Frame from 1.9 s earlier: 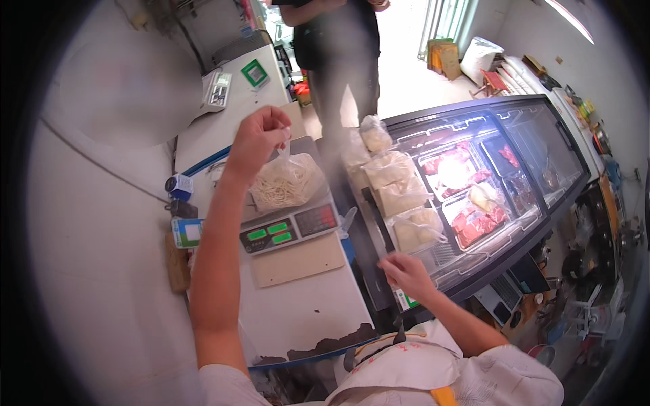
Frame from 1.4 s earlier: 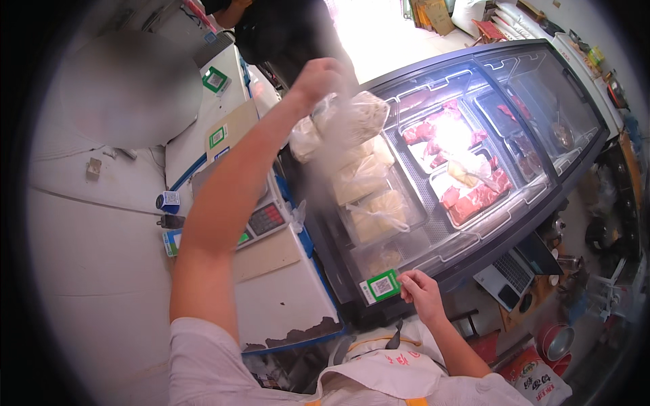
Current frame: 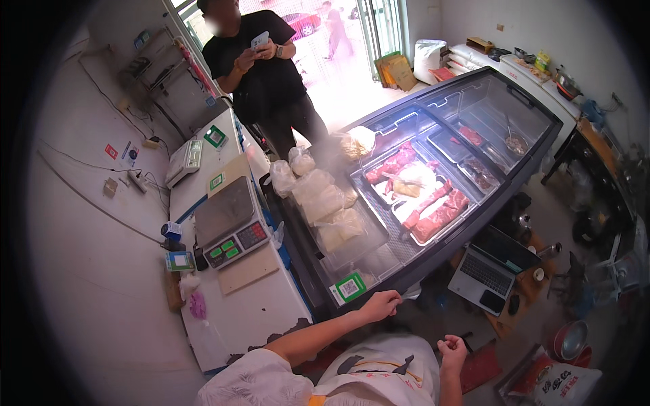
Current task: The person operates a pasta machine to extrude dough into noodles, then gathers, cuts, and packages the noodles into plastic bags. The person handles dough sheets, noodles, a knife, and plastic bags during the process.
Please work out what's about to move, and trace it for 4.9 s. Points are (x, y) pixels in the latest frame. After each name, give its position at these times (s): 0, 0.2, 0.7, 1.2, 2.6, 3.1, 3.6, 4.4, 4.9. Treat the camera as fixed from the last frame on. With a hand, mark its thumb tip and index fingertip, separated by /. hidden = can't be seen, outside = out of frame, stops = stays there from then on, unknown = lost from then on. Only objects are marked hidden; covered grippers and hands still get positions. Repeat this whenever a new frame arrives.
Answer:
left hand: (399, 301)/(399, 303) (401, 329)/(400, 332) (429, 356)/(426, 355) (449, 391)/(449, 386) unknown
right hand: (439, 343)/(447, 338) (443, 355)/(441, 354) outside outside unknown

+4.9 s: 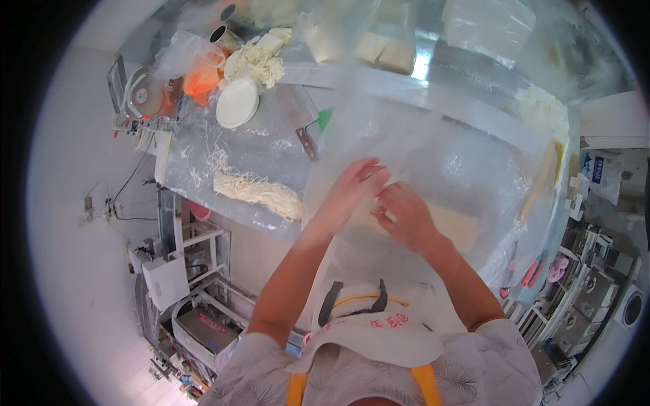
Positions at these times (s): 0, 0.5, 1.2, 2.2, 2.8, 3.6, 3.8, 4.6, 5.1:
clear plastic bag: (368, 208) (333, 245) (282, 343) (174, 300) (139, 228) (144, 176) (146, 168) (154, 172) (156, 178)
left hand: (381, 176)/(379, 165) (334, 225)/(339, 217) (253, 323)/(252, 318) (174, 294)/(178, 291) (142, 216)/(146, 213) (149, 187)/(151, 183) (152, 174)/(157, 171) (159, 170)/(164, 173) (169, 161)/(171, 160)
right hand: (380, 214)/(384, 207) (386, 223)/(387, 203) (273, 300)/(277, 295) (185, 283)/(190, 283) (150, 216)/(153, 215) (157, 174)/(160, 174) (159, 170)/(162, 169) (162, 177)/(165, 176) (156, 189)/(162, 187)

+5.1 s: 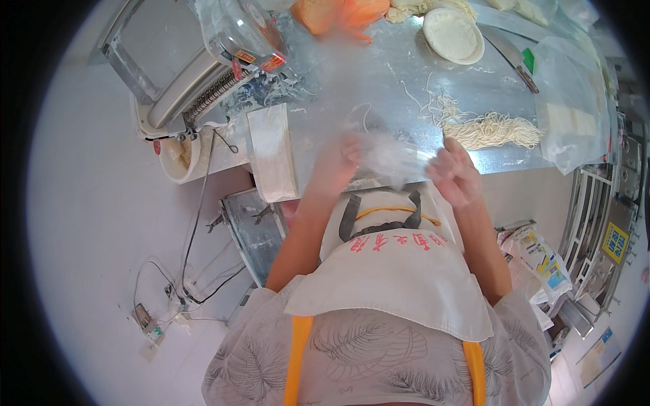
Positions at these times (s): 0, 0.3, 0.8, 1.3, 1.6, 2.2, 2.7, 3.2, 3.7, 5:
clear plastic bag: (391, 159) (401, 167) (411, 90) (386, 67) (363, 73) (353, 70) (360, 65) stops
bundle of fresh noodles: (492, 132) (492, 132) (492, 132) (492, 132) (492, 132) (492, 132) (492, 132) (480, 137) (471, 114) (469, 111)
left hand: (346, 136)/(349, 134) (384, 127)/(383, 125) (368, 88)/(354, 74) (347, 84)/(342, 89) (345, 76)/(340, 84) (356, 85)/(350, 71) (368, 126)/(360, 114) (389, 112)/(386, 103) (456, 121)/(456, 109) (464, 134)/(469, 130)
right hand: (457, 164)/(457, 158) (412, 154)/(408, 136) (452, 94)/(449, 78) (424, 82)/(432, 73) (384, 89)/(379, 71) (384, 78)/(369, 60) (474, 146)/(475, 138) (514, 136)/(516, 141) (480, 123)/(489, 108) (470, 140)/(473, 117)

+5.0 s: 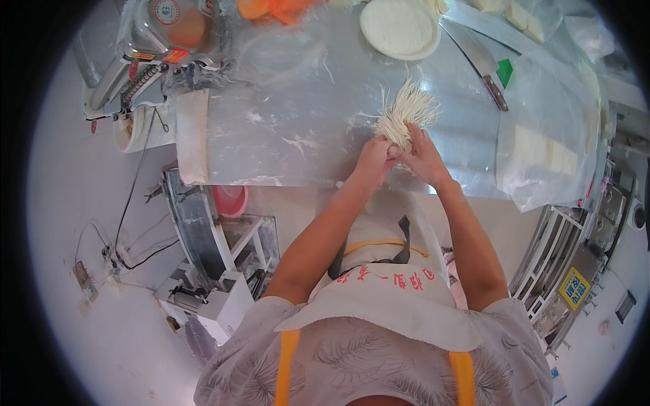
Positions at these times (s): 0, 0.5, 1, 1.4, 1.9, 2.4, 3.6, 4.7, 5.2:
clear plastic bag: (279, 56) (279, 56) (274, 57) (270, 61) (274, 59) (274, 59) (280, 57) (310, 96) (345, 125)
bundle of fresh noodles: (405, 117) (423, 120) (275, 44) (275, 65) (275, 59) (275, 59) (281, 55) (312, 99) (341, 128)
left hand: (392, 142)/(401, 139) (309, 122)/(305, 122) (267, 60)/(262, 54) (246, 77)/(248, 72) (226, 95)/(226, 90) (252, 131)/(249, 126) (276, 62)/(285, 67) (243, 95)/(249, 96) (292, 132)/(299, 131)
right hand: (395, 151)/(408, 125) (433, 138)/(421, 99) (291, 48)/(280, 25) (297, 43)/(303, 41) (349, 85)/(372, 75) (352, 72)/(355, 71) (293, 47)/(287, 43) (382, 69)/(383, 69) (420, 102)/(417, 103)

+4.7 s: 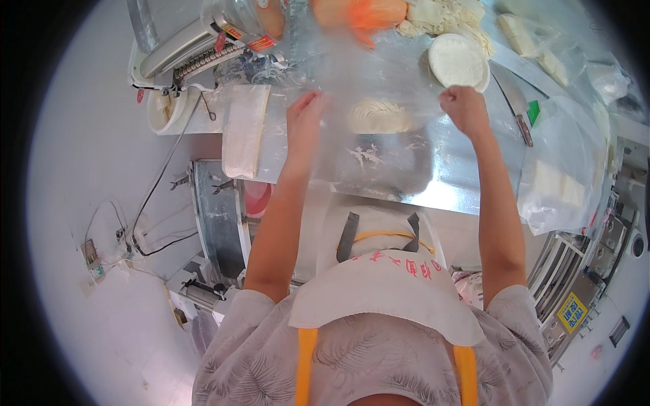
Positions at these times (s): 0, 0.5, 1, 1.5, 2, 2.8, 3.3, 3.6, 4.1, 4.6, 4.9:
clear plastic bag: (380, 113) (413, 146) (464, 164) (532, 180) (513, 161) stops
bundle of fresh noodles: (380, 116) (408, 147) (458, 163) (529, 179) (513, 161) stops
left hand: (326, 100)/(330, 102) (384, 146)/(388, 146) (450, 165)/(452, 162) (536, 158)/(534, 154) (364, 181)/(366, 179) (141, 68)/(167, 69) (133, 81)/(156, 73) (136, 80)/(158, 76) (141, 88)/(163, 84) (243, 160)/(237, 152) (250, 155)/(241, 148)
right hand: (446, 102)/(445, 101) (476, 136)/(472, 136) (520, 178)/(523, 170) (557, 176)/(560, 175) (499, 147)/(498, 143) outside/(276, 20) outside/(296, 24) outside/(287, 26) (291, 9)/(282, 26) (273, 140)/(282, 139) (268, 150)/(280, 145)

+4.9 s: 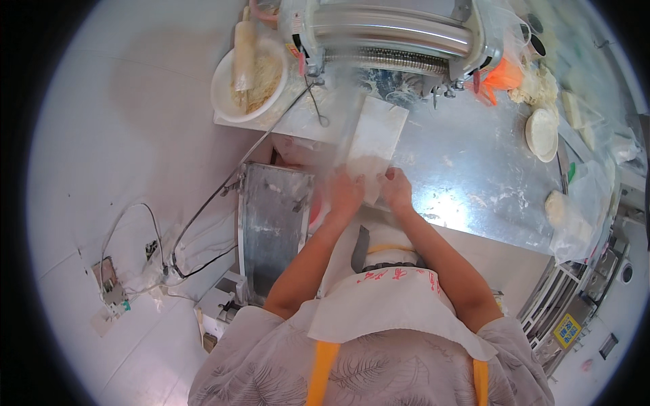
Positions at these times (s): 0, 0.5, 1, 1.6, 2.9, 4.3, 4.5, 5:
long dough sheet: (374, 145) (429, 159) (490, 175) (476, 185) outside outside outside outside
folded dough sheet: hidden (428, 161) (488, 176) (500, 180) stops
left hand: (359, 177)/(344, 167) (438, 199)/(429, 196) (485, 211)/(477, 209) (463, 211)/(457, 203) unknown
right hand: (380, 175)/(389, 171) (453, 188)/(461, 175) (506, 196)/(509, 190) (476, 198)/(468, 195) (482, 105)/(476, 104) (493, 80)/(482, 65) (406, 135)/(398, 131) (391, 145)/(382, 142)

